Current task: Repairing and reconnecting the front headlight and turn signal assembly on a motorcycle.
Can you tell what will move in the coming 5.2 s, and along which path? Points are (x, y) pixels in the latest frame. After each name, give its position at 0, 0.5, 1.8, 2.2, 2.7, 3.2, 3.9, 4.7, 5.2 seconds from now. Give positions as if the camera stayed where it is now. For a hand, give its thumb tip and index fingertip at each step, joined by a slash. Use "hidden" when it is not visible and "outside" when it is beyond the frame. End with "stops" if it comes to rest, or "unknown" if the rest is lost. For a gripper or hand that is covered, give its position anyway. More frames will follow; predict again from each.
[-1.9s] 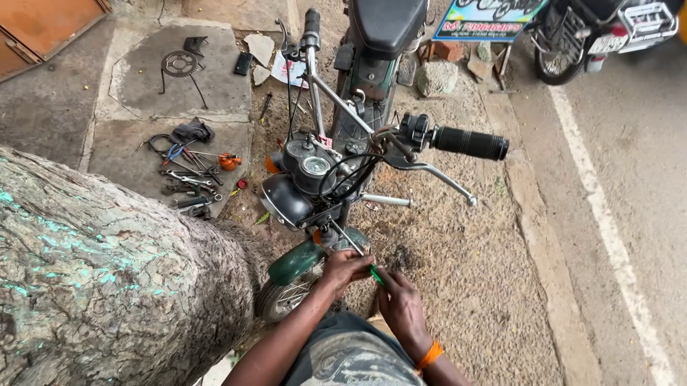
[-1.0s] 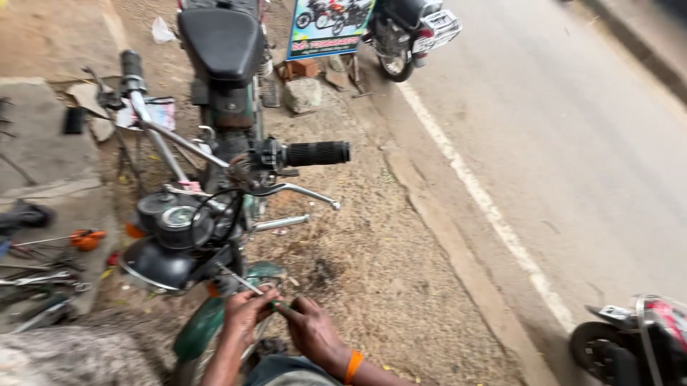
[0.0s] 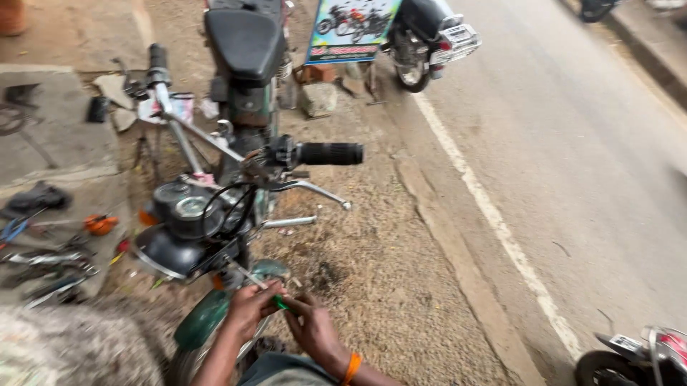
green-handled screwdriver: (266, 289) (265, 293) (255, 314) (230, 350) (232, 340) (257, 308) (243, 310) (243, 308) (239, 300)
left hand: (275, 285)/(275, 281) (274, 288)/(272, 286) (253, 296)/(256, 283) (237, 318)/(238, 321) (225, 313)/(236, 312) (251, 276)/(255, 277) (233, 277)/(237, 282) (219, 281)/(212, 270) (220, 270)/(228, 261)
right hand: (286, 313)/(283, 297) (284, 318)/(282, 302) (231, 268)/(231, 263) (230, 264)/(229, 259) (250, 280)/(247, 287) (263, 313)/(253, 321) (243, 317)/(242, 322) (245, 318)/(245, 313) (234, 316)/(235, 307)

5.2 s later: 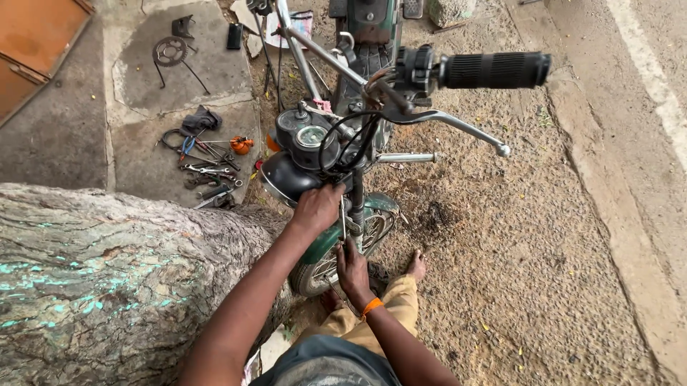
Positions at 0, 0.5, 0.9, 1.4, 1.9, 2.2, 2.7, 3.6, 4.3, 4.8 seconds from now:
green-handled screwdriver: (345, 231) (345, 229) (320, 293) (269, 322) (254, 350) hidden hidden hidden hidden (428, 252)
small metal screw: hidden hidden hidden (293, 246) (305, 275) (314, 279) (317, 285) hidden hidden hidden
left hand: (329, 198)/(337, 190) (336, 210)/(334, 206) (290, 234)/(300, 229) (289, 252)/(292, 245) (295, 276)/(302, 271) (308, 284)/(313, 277) (312, 291)/(313, 282) (387, 267)/(393, 270) (414, 254)/(413, 254) (420, 240)/(422, 243)
right hand: (339, 244)/(340, 236) (342, 242)/(340, 236) (323, 307)/(323, 302) (314, 303)/(307, 290) (318, 283)/(315, 271) (328, 282)/(326, 270) (328, 288)/(327, 281) (443, 256)/(442, 250) (465, 237)/(470, 234) (453, 242)/(451, 239)

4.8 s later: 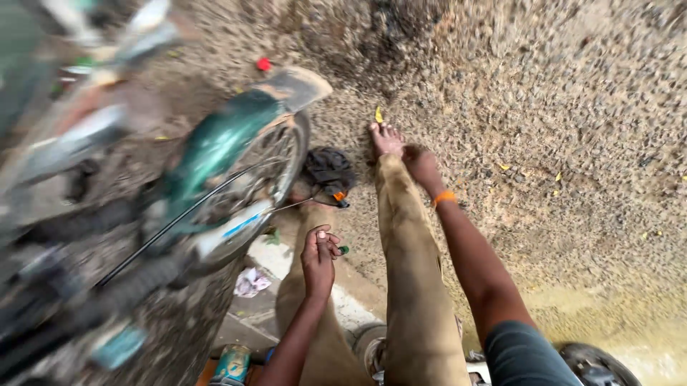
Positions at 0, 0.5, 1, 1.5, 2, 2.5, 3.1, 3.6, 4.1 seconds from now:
green-handled screwdriver: (341, 250) (303, 310) outside outside outside (172, 384) hidden hidden outside
left hand: (322, 234)/(331, 229) (243, 311)/(266, 295) (92, 323)/(132, 309) outside/(135, 359) (133, 328)/(135, 290) (119, 322)/(136, 296) (123, 320)/(145, 290) (158, 293)/(183, 265) (189, 275)/(202, 271)
right hand: (406, 156)/(405, 148) (285, 335)/(286, 319) outside outside (59, 373)/(98, 348) (116, 335)/(156, 329) outside/(62, 366) outside/(120, 379) (104, 335)/(111, 351)

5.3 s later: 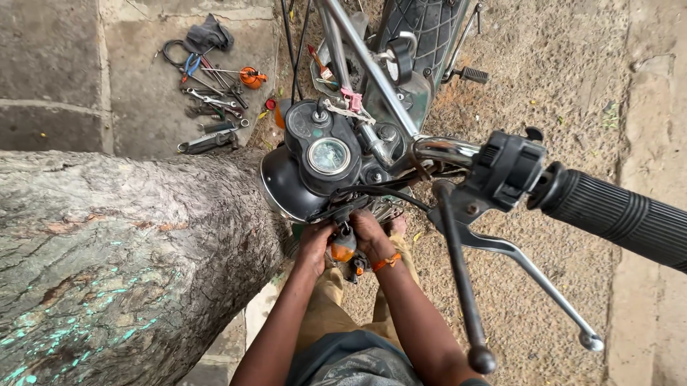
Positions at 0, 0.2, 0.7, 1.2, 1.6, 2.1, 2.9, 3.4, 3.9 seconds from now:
green-handled screwdriver: hidden hidden hidden hidden (348, 273) (403, 327) (467, 341) (430, 303) (397, 269)
left hand: (337, 224)/(337, 222) (321, 223)/(313, 213) (327, 221)/(254, 199) (315, 218)/(265, 178) (305, 223)/(256, 183) (279, 172)/(272, 147) (358, 385)/outside outside (338, 241)/(330, 236)
right hand: (343, 210)/(338, 211) (347, 208)/(339, 207) (358, 207)/(352, 200) (354, 212)/(343, 220) (356, 239)/(355, 230) (415, 273)/(403, 273) (468, 348)/(474, 343) unknown

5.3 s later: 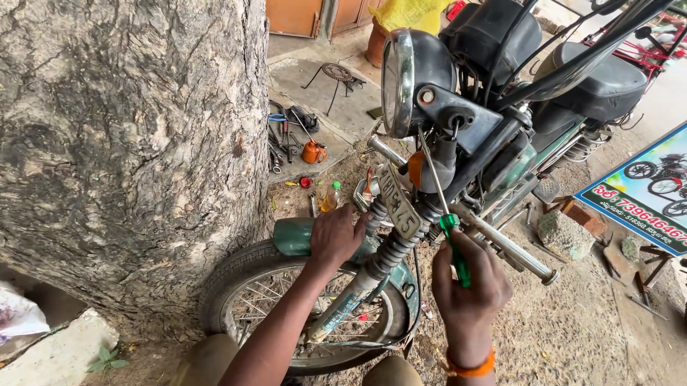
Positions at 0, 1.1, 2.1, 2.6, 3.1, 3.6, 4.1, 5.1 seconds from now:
green-handled screwdriver: (445, 214) (451, 192) (407, 199) (433, 191) (432, 192) (433, 196) (427, 198) (406, 200)
left hand: (367, 216)/(350, 217) (416, 74)/(385, 49) (453, 70)/(402, 33) (435, 156)/(443, 163) (430, 151)/(440, 144) (431, 157)/(438, 148) (428, 162)/(434, 149) (391, 117)/(402, 98)
right hand: (453, 242)/(460, 233) (513, 269)/(463, 242) (391, 228)/(394, 218) (431, 234)/(421, 215) (418, 256)/(466, 225) (430, 240)/(444, 220) (408, 253)/(443, 219) (402, 219)/(424, 201)

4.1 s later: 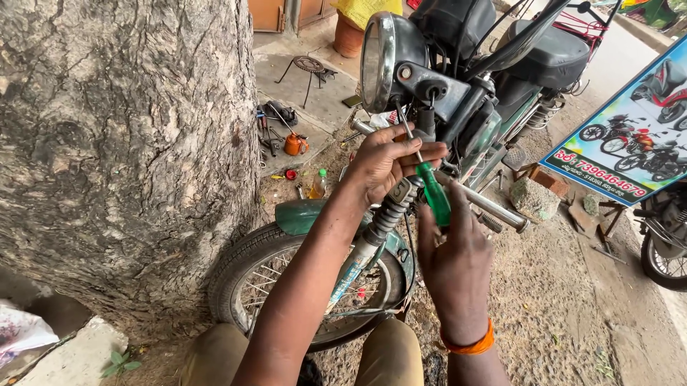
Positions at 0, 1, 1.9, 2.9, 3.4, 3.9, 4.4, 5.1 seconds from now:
green-handled screwdriver: (422, 166) (409, 166) (426, 246) (486, 281) (462, 274) (497, 347) (678, 225) (560, 119)
green and black motorcycle: (467, 134) (467, 134) (467, 134) (467, 134) (398, 43) (418, 74) (491, 107) (582, 147)
left hand: (418, 138)/(420, 127) (377, 104)/(386, 87) (331, 210)/(322, 197) (362, 310)/(361, 304) (271, 185)/(277, 214) (316, 309)/(320, 347) outside (390, 326)/(394, 319)
right hand: (415, 208)/(440, 177) (407, 181)/(424, 165) (439, 274)/(446, 259) (489, 302)/(498, 296) (484, 296)/(490, 283) (511, 315)/(492, 317) outside outside

